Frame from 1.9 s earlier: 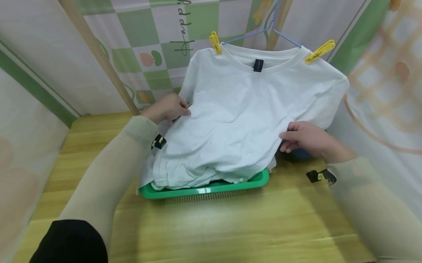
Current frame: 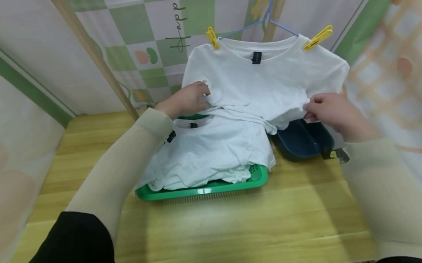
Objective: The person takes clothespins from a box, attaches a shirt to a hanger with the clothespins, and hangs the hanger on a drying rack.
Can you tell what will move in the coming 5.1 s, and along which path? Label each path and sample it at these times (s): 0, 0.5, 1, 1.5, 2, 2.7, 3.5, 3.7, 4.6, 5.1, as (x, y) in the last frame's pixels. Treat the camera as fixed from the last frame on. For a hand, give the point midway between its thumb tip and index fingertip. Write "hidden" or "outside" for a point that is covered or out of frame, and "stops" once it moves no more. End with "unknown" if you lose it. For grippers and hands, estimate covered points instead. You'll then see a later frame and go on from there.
left hand: (217, 99) (215, 112) (216, 121) (225, 93) (232, 108) (225, 111) (218, 115) (213, 116) (195, 130) (187, 133)
right hand: (313, 110) (274, 120) (259, 115) (266, 97) (252, 114) (263, 114) (273, 132) (283, 128) (272, 117) (283, 122)

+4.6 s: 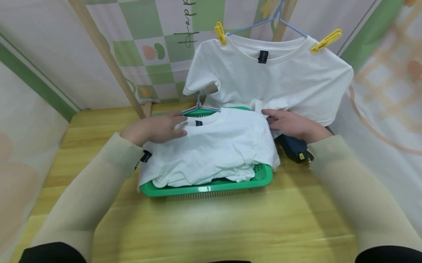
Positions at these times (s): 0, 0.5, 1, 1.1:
right hand: (274, 117) (285, 124) (284, 120) unknown

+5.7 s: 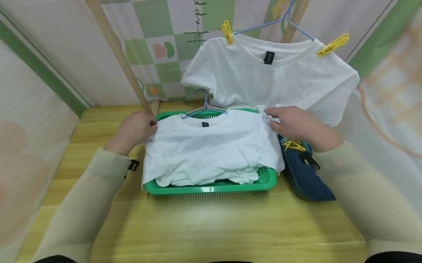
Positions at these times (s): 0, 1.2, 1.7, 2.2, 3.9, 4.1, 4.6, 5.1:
yellow clothespin: hidden hidden hidden hidden hidden (303, 160) (307, 161) (299, 139)
left hand: (165, 127) (162, 129) (163, 129) (162, 134) stops
right hand: (276, 118) (273, 125) (279, 125) (282, 127) unknown

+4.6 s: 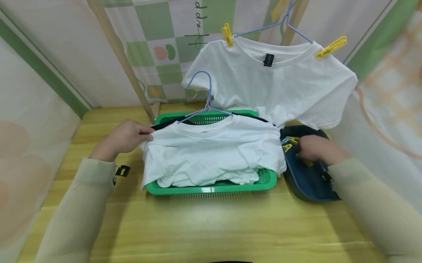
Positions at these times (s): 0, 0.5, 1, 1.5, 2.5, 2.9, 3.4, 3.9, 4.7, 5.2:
yellow clothespin: (307, 161) (299, 139) (243, 135) (199, 122) (171, 121) (172, 124) stops
right hand: (308, 155) (305, 137) (254, 134) (209, 118) (180, 116) (180, 118) (175, 123) (185, 120) (236, 113) (292, 120)

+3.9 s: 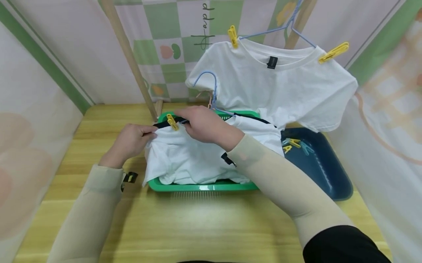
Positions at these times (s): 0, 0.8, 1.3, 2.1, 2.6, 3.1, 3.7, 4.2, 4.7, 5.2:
light blue clothespin: (306, 148) (306, 148) (306, 148) (303, 146) (302, 144) (300, 143) (296, 137) (292, 119) (277, 111) (264, 112)
right hand: (189, 118) (239, 113) (293, 122) unknown

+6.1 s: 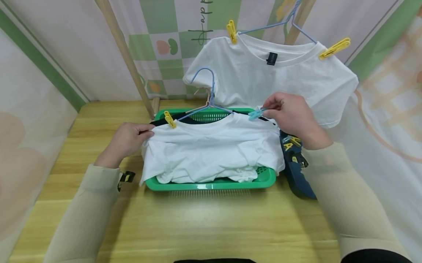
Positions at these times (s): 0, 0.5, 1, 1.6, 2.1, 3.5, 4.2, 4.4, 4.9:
white T-shirt: (212, 150) (212, 150) (213, 149) (213, 150) (211, 152) (212, 160) stops
blue wire hanger: (211, 104) (212, 104) (212, 105) (211, 107) (210, 109) (212, 116) (212, 116) (212, 114) (214, 112)
yellow clothespin: (169, 120) (169, 120) (169, 120) (169, 122) (168, 125) (169, 132) (169, 131) (168, 129) (168, 126)
light blue clothespin: (256, 114) (252, 118) (253, 118) (253, 119) (253, 121) (255, 128) (258, 128) (258, 126) (262, 125)
left hand: (162, 130) (162, 130) (163, 130) (161, 132) (160, 137) (161, 144) (161, 142) (160, 141) (160, 137)
right hand: (273, 110) (268, 114) (260, 116) (260, 117) (260, 119) (264, 124) (271, 138) (273, 137) (280, 136)

